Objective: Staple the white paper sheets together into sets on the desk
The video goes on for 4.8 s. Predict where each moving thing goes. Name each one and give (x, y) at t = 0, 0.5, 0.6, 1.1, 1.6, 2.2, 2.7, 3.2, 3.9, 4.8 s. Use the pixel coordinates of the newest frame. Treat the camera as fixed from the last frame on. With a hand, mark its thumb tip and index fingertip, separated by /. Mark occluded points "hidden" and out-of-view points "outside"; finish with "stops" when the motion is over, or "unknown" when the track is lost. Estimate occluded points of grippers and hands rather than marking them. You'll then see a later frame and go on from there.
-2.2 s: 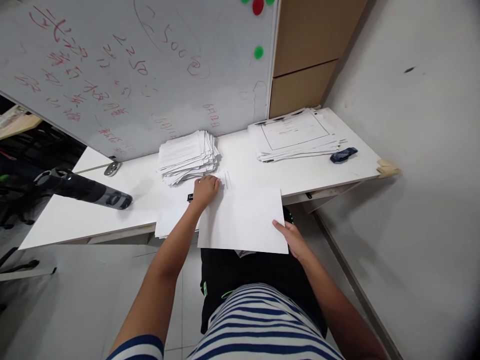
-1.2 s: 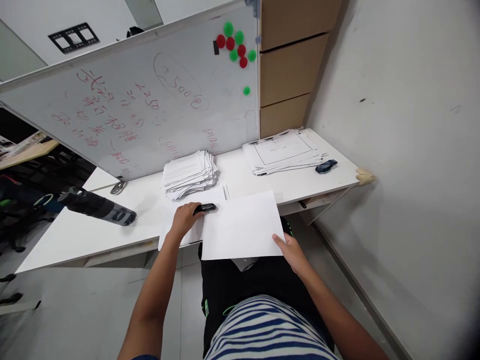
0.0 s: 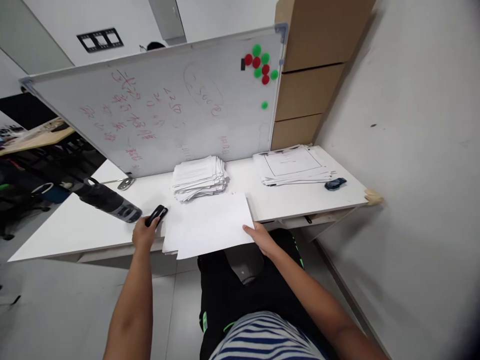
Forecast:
black stapler: (156, 216) (149, 216) (149, 216) (149, 218) (149, 215) (149, 216) (149, 216) (148, 216) (148, 216) (146, 221)
set of blank white sheets: (215, 226) (197, 222) (196, 222) (200, 223) stops
set of white sheets with printed border: (293, 163) (293, 163) (293, 163) (293, 163) (290, 163) (288, 163) (289, 163) (288, 163) (288, 163) (259, 224)
left hand: (157, 217)/(149, 219) (152, 215)/(144, 219) (152, 215)/(144, 218) (152, 215)/(145, 219) (153, 214)/(144, 219) (152, 215)/(144, 219) (153, 215)/(144, 219) (152, 215)/(144, 219) (152, 215)/(143, 219) (240, 222)/(243, 220)
right hand: (242, 224)/(239, 223) (229, 220)/(231, 211) (235, 218)/(238, 207) (267, 180)/(270, 174) (272, 179)/(267, 179) (274, 178)/(271, 179) (275, 178)/(274, 178) (276, 178)/(274, 178) (276, 178)/(274, 178) (266, 216)/(254, 211)

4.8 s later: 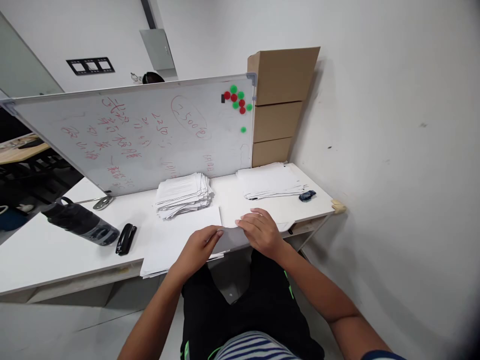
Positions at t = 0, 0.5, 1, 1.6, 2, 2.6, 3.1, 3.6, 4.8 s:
set of white sheets with printed border: (241, 236) (223, 238) (198, 210) (196, 216) (196, 215) (198, 213) (203, 227) (212, 245) (229, 246)
left hand: (222, 234)/(226, 233) (177, 232)/(178, 236) (163, 224)/(165, 221) (165, 230)/(168, 232) (162, 230)/(165, 235) (172, 226)/(171, 226) (173, 233)/(171, 231) (180, 249)/(179, 247) (143, 234)/(134, 231)
right hand: (245, 226)/(234, 222) (271, 236)/(257, 229) (238, 216)/(236, 213) (229, 225)/(228, 219) (233, 218)/(231, 215) (233, 217)/(232, 214) (237, 223)/(235, 221) (241, 236)/(239, 234) (256, 246)/(255, 242)

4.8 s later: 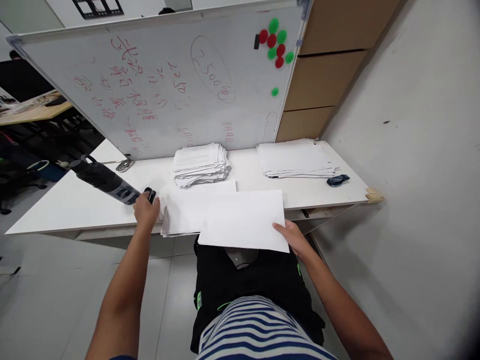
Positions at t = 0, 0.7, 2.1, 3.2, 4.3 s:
black stapler: (148, 197) (190, 203) (209, 200) (210, 203) (195, 199)
set of white sheets with printed border: (244, 220) (248, 219) (246, 221) (255, 217) (257, 217)
left hand: (161, 199)/(152, 194) (190, 207)/(188, 201) (224, 186)/(222, 186) (213, 206)/(211, 198) (198, 202)/(192, 198)
right hand: (272, 223)/(270, 220) (279, 225)/(277, 222) (277, 221)/(273, 218) (284, 215)/(281, 214) (289, 219)/(287, 218)

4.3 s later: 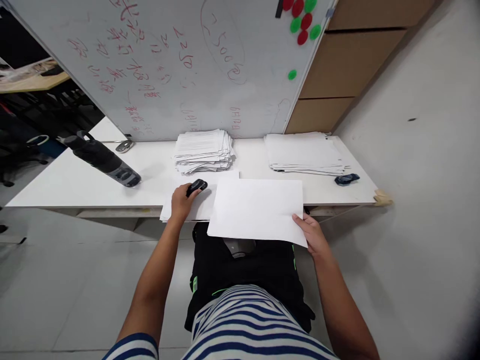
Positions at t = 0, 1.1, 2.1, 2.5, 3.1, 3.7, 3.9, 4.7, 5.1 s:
black stapler: (196, 187) (154, 183) (154, 183) (154, 182) (154, 183) (154, 182) (153, 182) (150, 186) (150, 186)
set of white sheets with printed border: (258, 210) (202, 197) stops
set of white sheets with stamp and QR code: (304, 152) (304, 152) (304, 152) (303, 151) (302, 152) (301, 151) (304, 150) (263, 170) (256, 194)
left hand: (198, 190)/(193, 185) (159, 183)/(151, 183) (159, 182)/(151, 182) (159, 182)/(151, 182) (159, 182)/(150, 182) (159, 182)/(150, 182) (158, 182)/(150, 183) (181, 179)/(164, 161) (229, 189)/(230, 185)
right hand: (292, 215)/(289, 213) (265, 169)/(269, 164) (282, 163)/(279, 163) (285, 161)/(282, 162) (275, 164)/(280, 159) (281, 160)/(279, 162) (284, 159)/(280, 162) (313, 158)/(293, 161) (322, 171)/(296, 155)

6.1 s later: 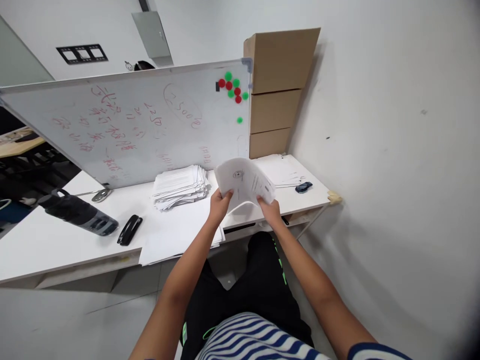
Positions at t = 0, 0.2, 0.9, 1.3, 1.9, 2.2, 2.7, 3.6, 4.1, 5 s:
black stapler: (130, 230) (130, 230) (130, 230) (130, 230) (135, 227) (137, 225) (155, 225) (178, 228) (180, 226) (182, 229)
set of white sheets with stamp and QR code: (245, 183) (242, 187) (237, 190) (248, 222) (242, 236) (228, 236) (217, 236) (231, 237) (228, 238) (226, 240)
left hand: (232, 190)/(230, 189) (229, 191)/(229, 191) (225, 203)/(222, 199) (204, 223)/(200, 220) (140, 228)/(131, 226) (139, 227)/(132, 222) (153, 228)/(149, 221) (177, 231)/(177, 224) (181, 230)/(181, 222) (202, 208)/(200, 205)
right hand: (257, 196)/(257, 195) (257, 196)/(257, 194) (257, 221)/(264, 210) (269, 234)/(269, 231) (269, 248)/(268, 244) (258, 244)/(256, 240) (248, 237)/(247, 234) (259, 239)/(258, 236) (256, 238)/(255, 236) (252, 235)/(251, 234)

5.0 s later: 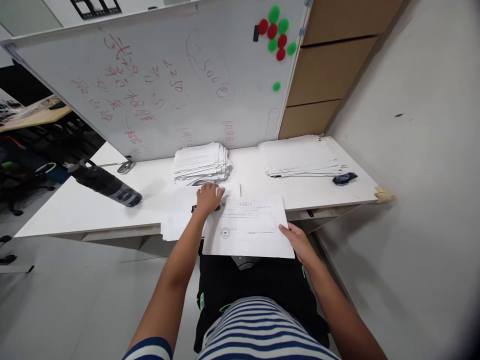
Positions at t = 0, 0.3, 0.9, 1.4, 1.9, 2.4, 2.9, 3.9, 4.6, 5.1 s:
black stapler: (203, 208) (204, 208) (209, 208) (200, 203) (176, 208) (150, 202) (146, 206) stops
set of white sheets with stamp and QR code: (247, 226) (246, 226) (249, 223) (271, 214) (254, 222) (207, 215) (206, 218) (209, 212) (206, 216) (201, 217)
left hand: (223, 188)/(220, 185) (224, 190)/(219, 180) (214, 206)/(211, 199) (201, 204)/(197, 202) (179, 207)/(173, 208) (155, 198)/(148, 204) (183, 201)/(180, 191) (188, 204)/(182, 195) (171, 205)/(168, 201) (170, 216)/(150, 217)
right hand: (278, 224)/(275, 223) (278, 230)/(275, 227) (281, 232)/(277, 229) (311, 228)/(306, 222) (290, 231)/(286, 228) (238, 215)/(235, 214) (235, 219)/(232, 217) (238, 211)/(238, 205) (236, 224)/(238, 220) (226, 219)/(225, 219)

